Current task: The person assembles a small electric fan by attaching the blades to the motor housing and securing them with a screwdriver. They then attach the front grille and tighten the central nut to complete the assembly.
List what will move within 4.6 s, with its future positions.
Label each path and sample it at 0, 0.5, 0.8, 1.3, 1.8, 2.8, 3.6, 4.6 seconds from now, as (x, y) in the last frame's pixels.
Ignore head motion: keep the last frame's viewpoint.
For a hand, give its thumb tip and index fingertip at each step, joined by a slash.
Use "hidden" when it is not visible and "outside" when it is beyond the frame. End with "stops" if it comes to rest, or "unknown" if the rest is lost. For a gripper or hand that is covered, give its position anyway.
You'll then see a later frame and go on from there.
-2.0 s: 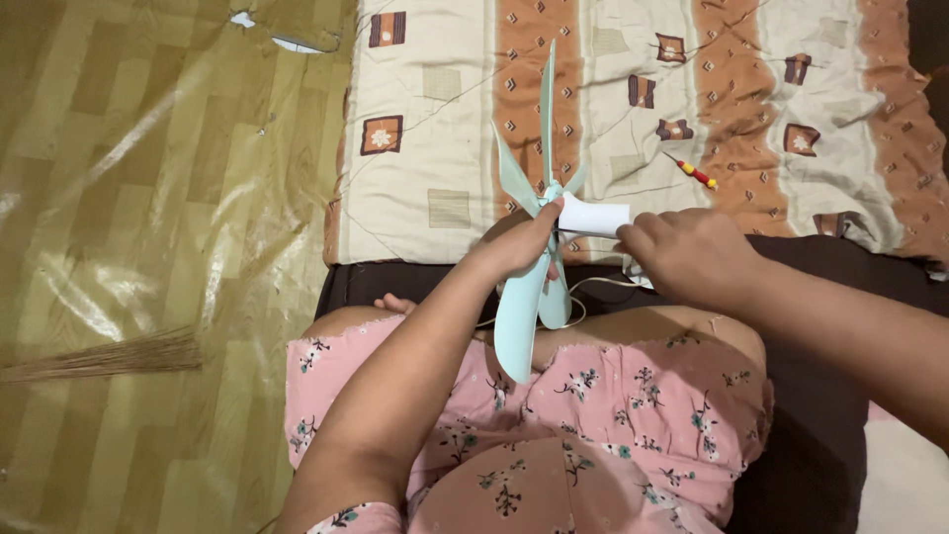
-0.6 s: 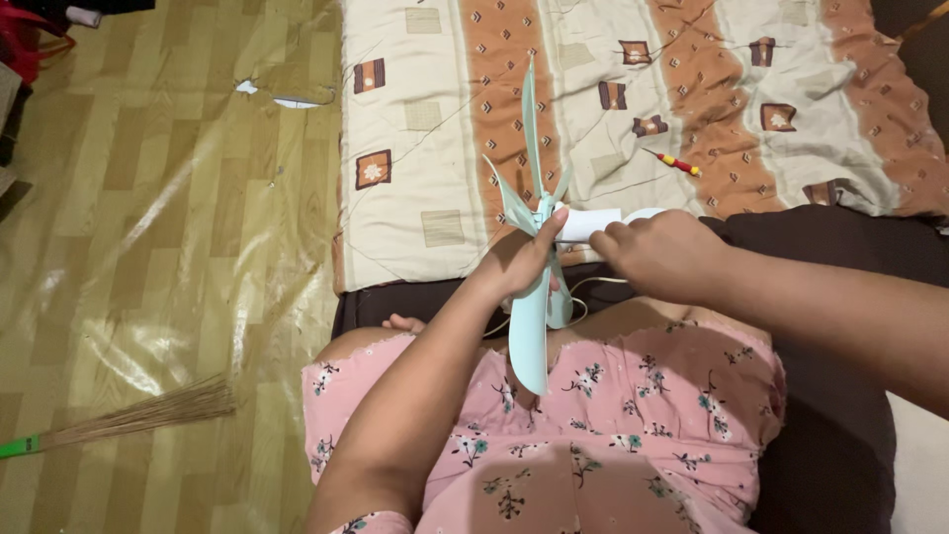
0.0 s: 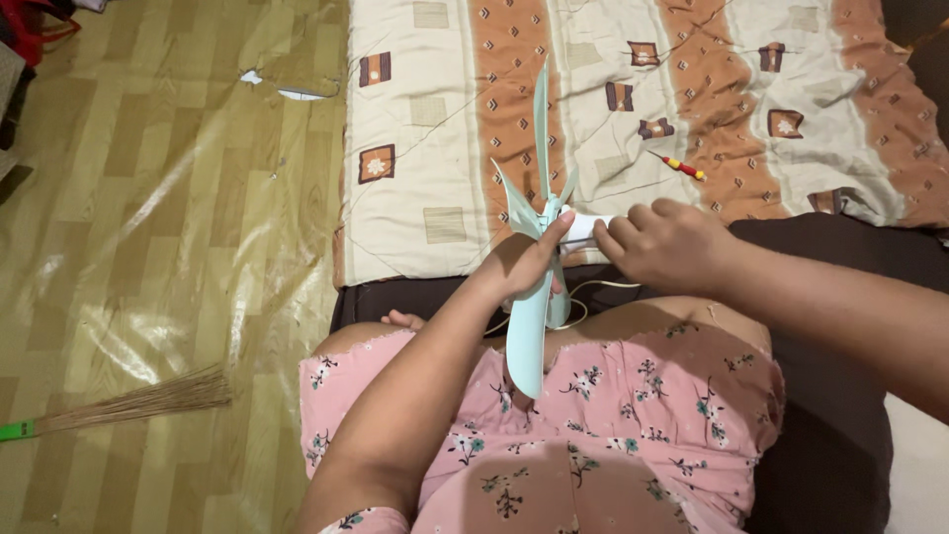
small white fan with light blue blades: (564, 231) (570, 241) (572, 237) (539, 218) (548, 168) (604, 161) (731, 186) (644, 115)
long red-handled screwdriver: (593, 242) (600, 266) (609, 264) (593, 223) (611, 167) (621, 229) (758, 223) (705, 179)
left hand: (569, 213)/(561, 252) (585, 229)/(570, 259) (573, 225)/(558, 261) (519, 206)/(530, 239) (492, 166)/(510, 171) (476, 239)/(470, 218) (478, 250)/(470, 241) (559, 253)/(551, 253)
right hand: (632, 243)/(611, 226) (610, 270)/(616, 295) (618, 273)/(623, 290) (582, 251)/(599, 209) (579, 190)/(598, 159) (625, 186)/(622, 190) (806, 199)/(771, 202) (677, 156)/(673, 172)

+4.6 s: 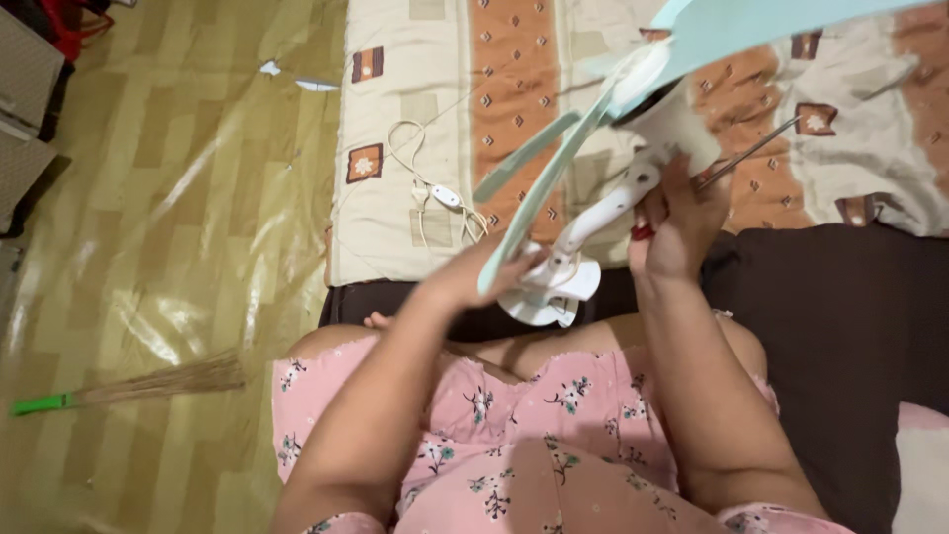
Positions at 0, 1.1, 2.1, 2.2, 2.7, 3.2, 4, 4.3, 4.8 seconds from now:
small white fan with light blue blades: (647, 104) (564, 143) (634, 160) (636, 160) (619, 152) (557, 110) (539, 125) (537, 133) (551, 148)
long red-handled screwdriver: (712, 178) (652, 209) hidden hidden hidden (662, 243) (661, 269) (651, 274) (656, 292)
left hand: (550, 254)/(546, 252) (571, 239)/(574, 224) (566, 265)/(571, 238) (552, 262)/(565, 235) (550, 231)/(535, 219) (522, 218)/(513, 200) (521, 218)/(518, 197) (521, 215)/(516, 194) (538, 211)/(519, 192)
right hand: (681, 151)/(677, 168) (656, 234)/(652, 220) (626, 207)/(627, 183) (614, 213)/(615, 192) (574, 221)/(585, 182) (674, 277)/(661, 230) (666, 317)/(661, 269) (663, 313)/(650, 271) (677, 309)/(670, 261)

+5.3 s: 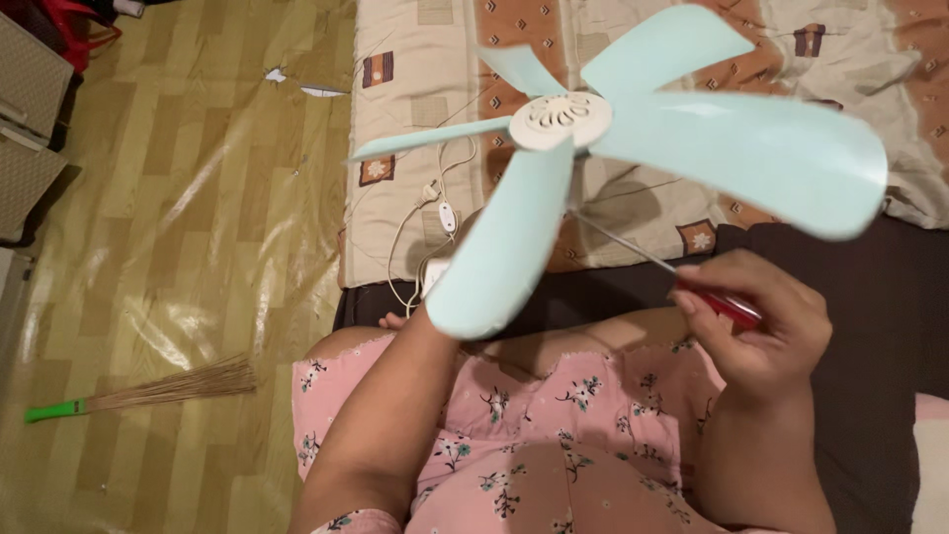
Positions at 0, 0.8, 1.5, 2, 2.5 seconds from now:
small white fan with light blue blades: (560, 131) (573, 126) (581, 126) stops
long red-handled screwdriver: (675, 273) (667, 203) (684, 195) (687, 172) (689, 166)
left hand: (537, 207)/(531, 184) (542, 212)/(545, 194) (559, 228)/(556, 189) (536, 226)/(532, 189) (546, 209)/(532, 193)
right hand: (680, 289)/(694, 267) (686, 229)/(690, 201) (708, 211)/(713, 186) (702, 183)/(708, 160) (673, 161)/(680, 152)

